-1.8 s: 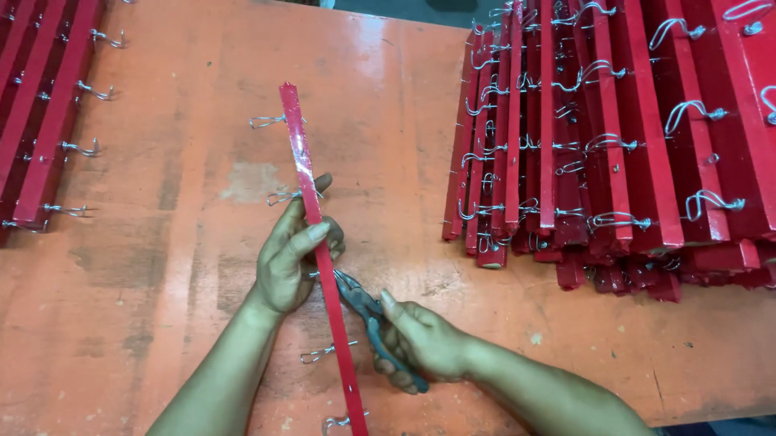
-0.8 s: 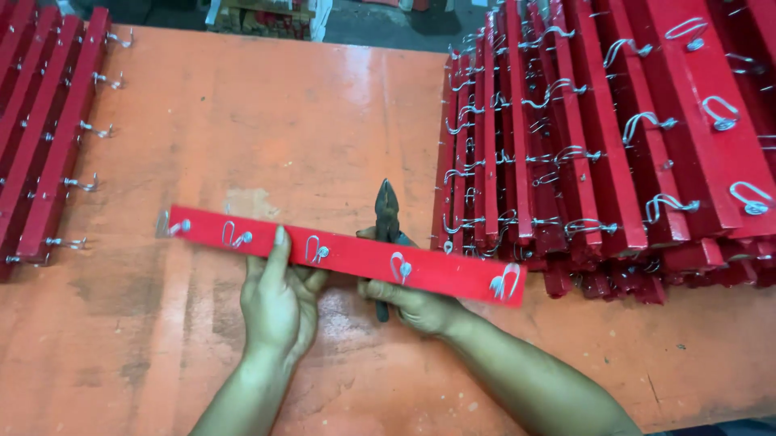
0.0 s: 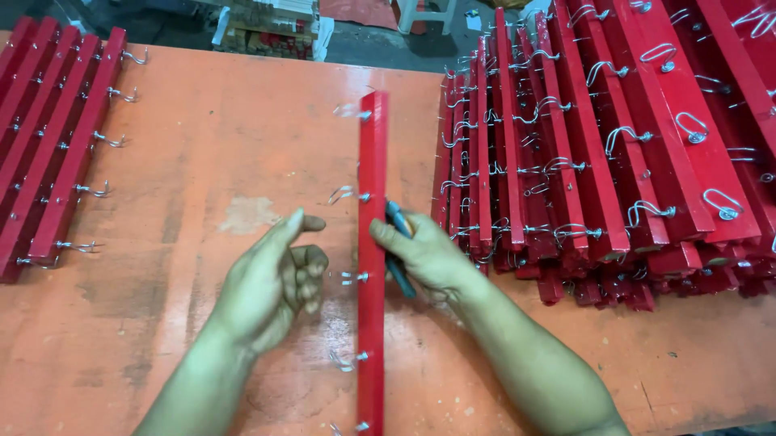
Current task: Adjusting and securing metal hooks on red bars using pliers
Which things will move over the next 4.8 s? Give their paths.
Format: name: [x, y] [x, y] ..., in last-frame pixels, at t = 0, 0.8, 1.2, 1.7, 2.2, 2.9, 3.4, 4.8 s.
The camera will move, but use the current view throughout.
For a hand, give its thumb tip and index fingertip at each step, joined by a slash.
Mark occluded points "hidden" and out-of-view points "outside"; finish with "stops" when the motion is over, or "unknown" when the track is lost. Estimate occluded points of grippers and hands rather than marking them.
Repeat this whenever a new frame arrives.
pliers with teal and orange handles: [395, 236] [361, 243] [364, 244] [369, 252] [363, 249] [365, 252] [392, 273] [358, 310]
red bar with metal hooks: [371, 269] [347, 285] [350, 285] [354, 292] [349, 290] [328, 292] [332, 298] [328, 302]
left hand: [297, 215]/[322, 225] [302, 223]/[317, 217] [317, 229]/[319, 240] [324, 242]/[323, 253] [309, 214]/[336, 223] [342, 250]/[332, 231] [342, 271]/[338, 238] [336, 266]/[330, 243]
right hand: [363, 221]/[373, 239] [333, 284]/[346, 262] [339, 282]/[355, 273] [344, 286]/[357, 279] [341, 290]/[350, 275] [354, 281]/[358, 271] [403, 284]/[394, 293] [366, 280]/[356, 333]

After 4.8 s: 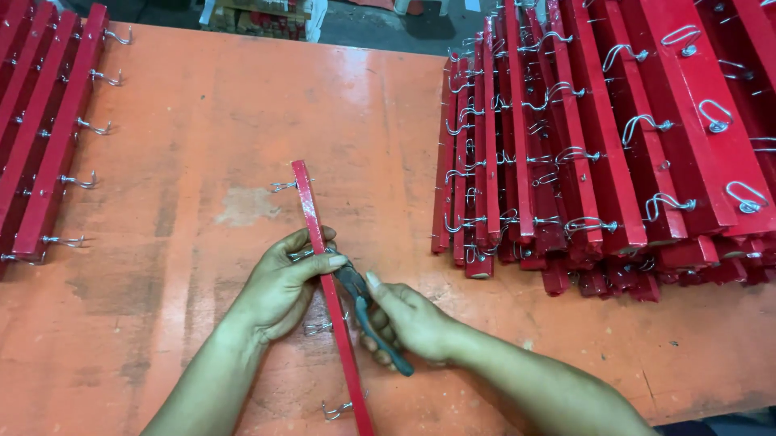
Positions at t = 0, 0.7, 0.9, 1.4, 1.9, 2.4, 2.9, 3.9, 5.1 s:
pliers with teal and orange handles: [363, 305] [368, 258] [369, 250] [365, 232] [345, 268] [353, 230] [307, 222] [309, 212] [335, 281]
red bar with metal hooks: [331, 297] [350, 286] [351, 280] [340, 266] [318, 294] [307, 299] [284, 323] [287, 321] [306, 319]
left hand: [340, 260]/[332, 236] [370, 248]/[349, 218] [284, 184]/[294, 178] [258, 150]/[263, 111] [281, 188]/[285, 153] [274, 195]/[273, 165] [247, 225]/[238, 190] [257, 229]/[249, 191] [267, 208]/[248, 176]
right hand: [370, 274]/[361, 329] [346, 306]/[348, 271] [347, 293]/[350, 262] [340, 298]/[351, 251] [322, 332]/[327, 290] [349, 248]/[351, 258] [319, 234]/[306, 233] [306, 225]/[308, 231] [324, 305]/[322, 302]

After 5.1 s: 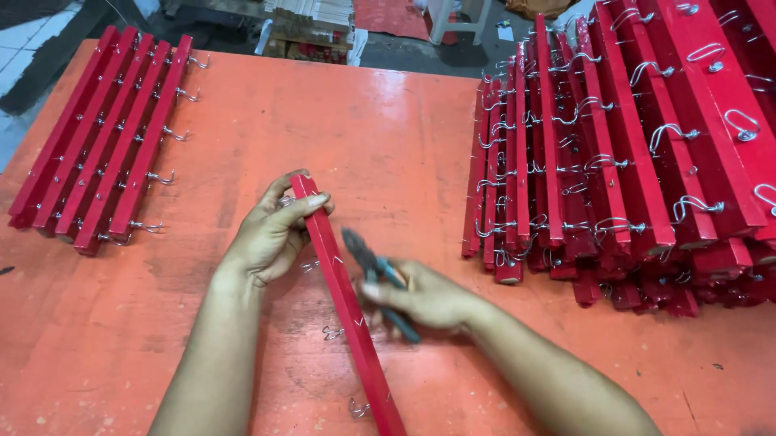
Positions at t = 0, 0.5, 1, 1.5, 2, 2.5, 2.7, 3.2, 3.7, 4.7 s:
pliers with teal and orange handles: [375, 271] [385, 312] [396, 219] [359, 202] [259, 240] [201, 218] [198, 217] [197, 217] [195, 216] [292, 234]
red bar with metal hooks: [347, 305] [354, 308] [359, 250] [320, 228] [192, 183] [161, 149] [158, 148] [167, 140] [163, 134] [180, 143]
left hand: [320, 202]/[304, 176] [317, 190]/[306, 178] [385, 284]/[350, 232] [326, 279]/[301, 231] [208, 218]/[189, 189] [175, 177]/[160, 159] [172, 169]/[161, 155] [173, 163]/[165, 146] [163, 174]/[148, 150] [255, 208]/[260, 201]
right hand: [364, 292]/[361, 291] [370, 337]/[384, 340] [367, 246]/[378, 243] [321, 224]/[333, 212] [237, 258]/[238, 246] [171, 251]/[183, 225] [173, 245]/[176, 222] [175, 245]/[177, 216] [179, 245]/[178, 217] [294, 252]/[303, 251]

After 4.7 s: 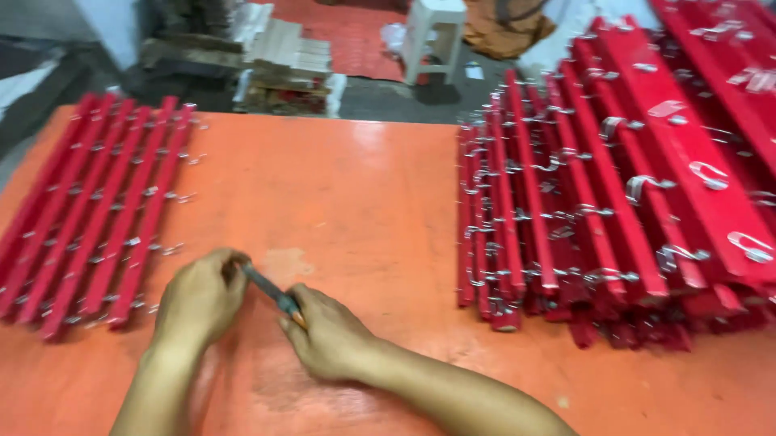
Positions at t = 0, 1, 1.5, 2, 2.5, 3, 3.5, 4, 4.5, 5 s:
pliers with teal and orange handles: [281, 300] outside [762, 159] outside [709, 286] outside [482, 256] [454, 280] [418, 307] [409, 312]
red bar with metal hooks: [721, 85] [721, 85] [723, 100] outside [662, 131] [453, 240] [438, 309] [427, 329] [401, 358] [395, 359]
left hand: [240, 273]/[245, 264] [705, 164]/[735, 130] [684, 116]/[708, 109] [758, 110]/[761, 79] [690, 100]/[665, 125] [441, 267]/[455, 243] [422, 364]/[443, 340] [368, 261]/[378, 249] [367, 234]/[386, 236] [371, 248]/[383, 249]
right hand: [283, 320]/[293, 318] outside outside outside outside/[758, 247] [494, 431]/[481, 390] [466, 251]/[436, 263] [425, 285]/[432, 305] [390, 332]/[401, 340] [385, 346]/[397, 349]

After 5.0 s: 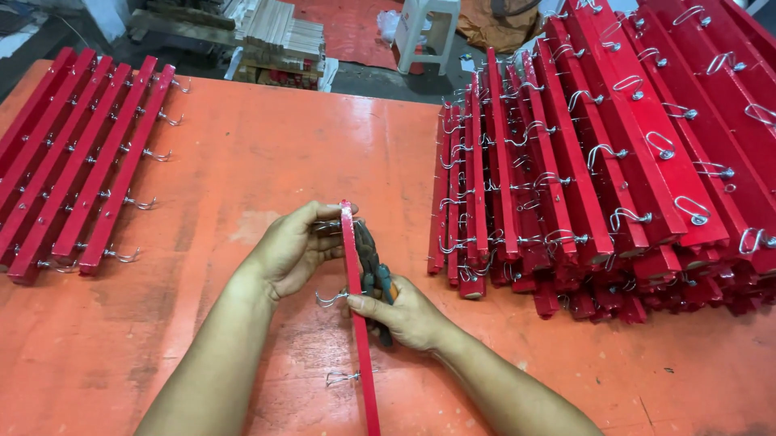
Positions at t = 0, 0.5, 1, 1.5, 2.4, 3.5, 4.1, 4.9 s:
pliers with teal and orange handles: [373, 271] [391, 248] [361, 247] [359, 243] [340, 288] [380, 270] [372, 276] [366, 282]
red bar with metal hooks: [359, 317] [331, 321] [312, 330] [312, 331] [320, 328] [363, 303] [353, 302] [342, 302]
left hand: [338, 207]/[351, 210] [330, 239]/[329, 212] [310, 252]/[311, 218] [309, 254]/[310, 218] [321, 245]/[315, 222] [333, 250]/[353, 264] [330, 242]/[356, 253] [358, 287]/[348, 258]
right hand: [348, 301]/[361, 307] [392, 262]/[390, 274] [372, 253]/[356, 254] [364, 246]/[358, 257] [345, 269]/[329, 303] [357, 291]/[363, 286] [353, 306]/[358, 301] [351, 328]/[360, 316]

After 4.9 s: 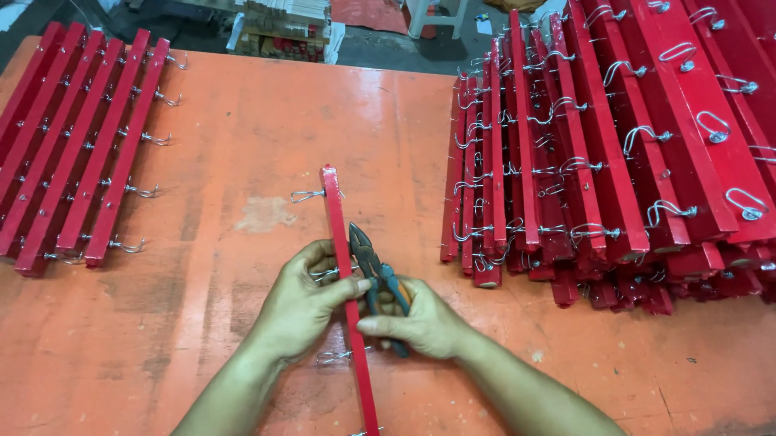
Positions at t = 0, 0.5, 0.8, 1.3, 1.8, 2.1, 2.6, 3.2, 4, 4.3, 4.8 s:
pliers with teal and orange handles: [376, 276] [411, 293] [408, 292] [403, 299] [369, 333] [371, 315] [392, 266] [415, 233] [415, 230] [407, 229] [399, 232]
red bar with metal hooks: [350, 300] [345, 309] [345, 310] [340, 310] [335, 307] [335, 308] [356, 254] [382, 200] [362, 191] [346, 195] [332, 197]
left hand: [367, 282]/[356, 251] [362, 292]/[352, 255] [362, 292]/[353, 254] [356, 293]/[346, 258] [348, 284]/[339, 258] [338, 263]/[337, 246] [327, 221]/[309, 179] [341, 241]/[352, 239] [407, 295]/[382, 224] [407, 288]/[387, 229] [392, 276]/[369, 234]
right hand: [361, 325]/[369, 310] [424, 307]/[414, 313] [419, 297]/[409, 306] [401, 278]/[416, 321] [377, 302]/[376, 364] [377, 317]/[358, 334] [369, 323]/[375, 294] [385, 288]/[388, 256] [380, 306]/[383, 247] [373, 306]/[373, 244] [379, 302]/[378, 253]

